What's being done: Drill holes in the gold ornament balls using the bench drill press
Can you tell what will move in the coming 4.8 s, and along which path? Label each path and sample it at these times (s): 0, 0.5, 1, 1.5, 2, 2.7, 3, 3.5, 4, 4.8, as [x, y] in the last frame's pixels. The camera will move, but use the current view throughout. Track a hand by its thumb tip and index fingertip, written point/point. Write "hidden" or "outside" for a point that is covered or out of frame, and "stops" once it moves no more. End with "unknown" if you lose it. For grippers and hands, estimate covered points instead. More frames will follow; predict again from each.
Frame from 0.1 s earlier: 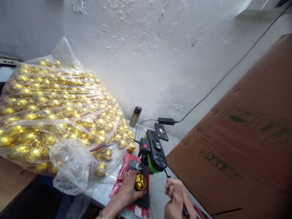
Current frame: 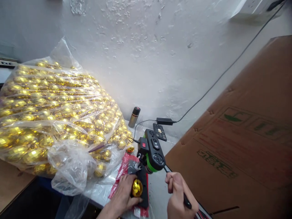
gold ornament ball: hidden hidden hidden [130, 176] [134, 178] [137, 182] stops
drill press lever with black grip: [177, 186] [172, 193] [171, 194] [172, 194] [172, 194] [172, 196] [168, 196] [167, 197] [165, 196] [160, 197]
right hand: [176, 177]/[169, 193] [170, 184]/[162, 195] [169, 186]/[162, 195] [169, 187]/[163, 198] [169, 188]/[162, 199] [170, 190]/[163, 201] [167, 195]/[157, 202] [167, 195]/[157, 204] [164, 196]/[155, 201] [160, 199]/[150, 203]

